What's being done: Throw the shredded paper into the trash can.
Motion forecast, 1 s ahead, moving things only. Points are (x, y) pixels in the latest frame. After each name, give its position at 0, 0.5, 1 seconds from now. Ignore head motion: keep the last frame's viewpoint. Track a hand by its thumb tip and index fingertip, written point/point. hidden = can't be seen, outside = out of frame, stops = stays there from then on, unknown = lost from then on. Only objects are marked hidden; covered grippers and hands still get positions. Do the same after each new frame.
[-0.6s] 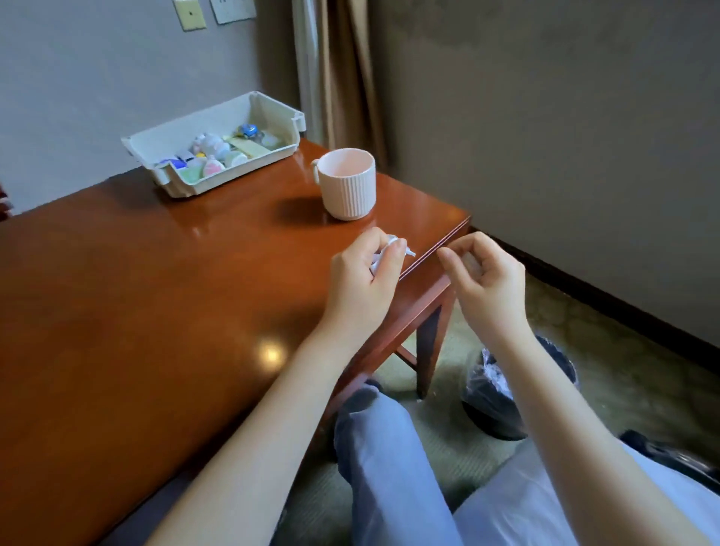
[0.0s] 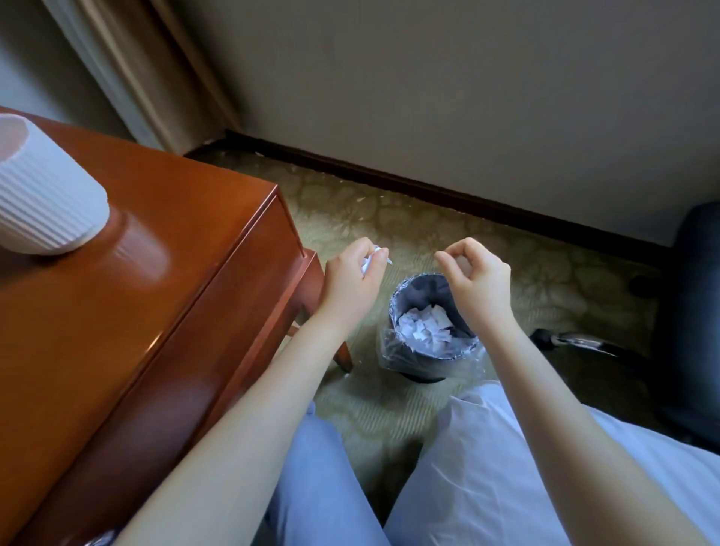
bunch of white paper scraps: (371, 260) (389, 274) (399, 284)
left hand: (379, 248)/(374, 270) (398, 266)/(389, 277) (407, 278)/(397, 284)
right hand: (440, 251)/(445, 262) (448, 283)/(451, 289) (452, 307)/(454, 295)

